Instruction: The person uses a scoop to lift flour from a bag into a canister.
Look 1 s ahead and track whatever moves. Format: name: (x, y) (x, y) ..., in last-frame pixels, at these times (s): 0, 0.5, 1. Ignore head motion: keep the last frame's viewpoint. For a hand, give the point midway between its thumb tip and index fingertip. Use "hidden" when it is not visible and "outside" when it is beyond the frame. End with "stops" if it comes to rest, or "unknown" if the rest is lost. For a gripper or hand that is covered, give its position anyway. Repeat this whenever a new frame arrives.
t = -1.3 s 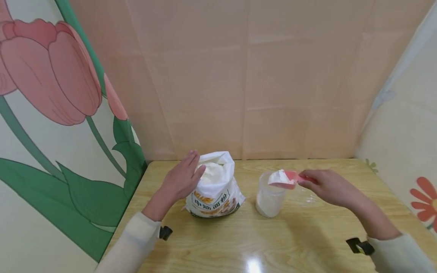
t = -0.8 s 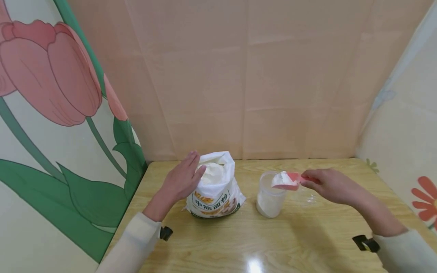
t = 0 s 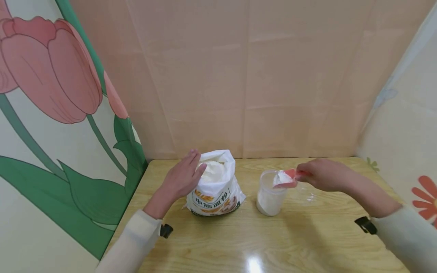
right hand: (305, 182) (302, 176) (297, 175)

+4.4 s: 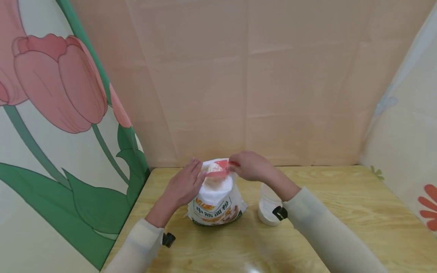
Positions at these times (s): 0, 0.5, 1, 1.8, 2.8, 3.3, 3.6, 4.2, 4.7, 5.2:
pink plastic scoop: (221, 168) (224, 167) (237, 166) (266, 171) (289, 184) (292, 189) (292, 190) (291, 188) (289, 189) hidden
right hand: (237, 169) (242, 168) (255, 172) (284, 177) (308, 189) (310, 193) (310, 194) (309, 191) (307, 189) unknown

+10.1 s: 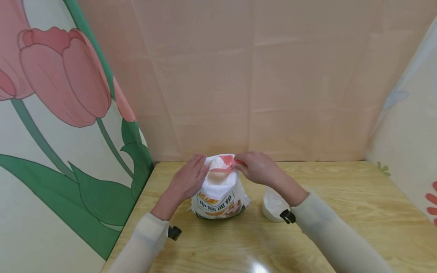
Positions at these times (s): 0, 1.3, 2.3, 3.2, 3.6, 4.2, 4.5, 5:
pink plastic scoop: (226, 165) (239, 163) (287, 174) (298, 180) (297, 180) (293, 184) stops
right hand: (242, 167) (258, 168) (305, 179) (318, 184) (315, 185) (312, 184) (309, 182) (306, 180)

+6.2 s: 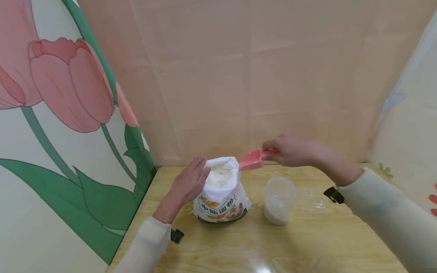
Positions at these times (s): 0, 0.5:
pink plastic scoop: (254, 159) (238, 163)
right hand: (274, 161) (258, 161)

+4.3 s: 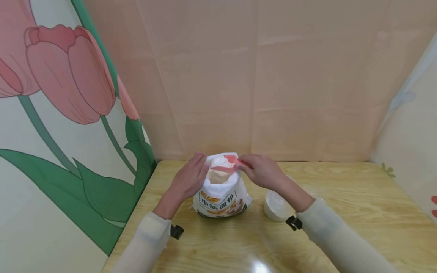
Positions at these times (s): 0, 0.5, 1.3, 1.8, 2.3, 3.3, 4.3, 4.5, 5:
pink plastic scoop: (228, 164) (238, 162) (263, 165) (280, 171) (290, 178) (297, 186) (294, 186) (292, 185) (290, 181)
right hand: (245, 167) (255, 166) (282, 170) (298, 176) (310, 182) (315, 190) (312, 186) (310, 184) (304, 179)

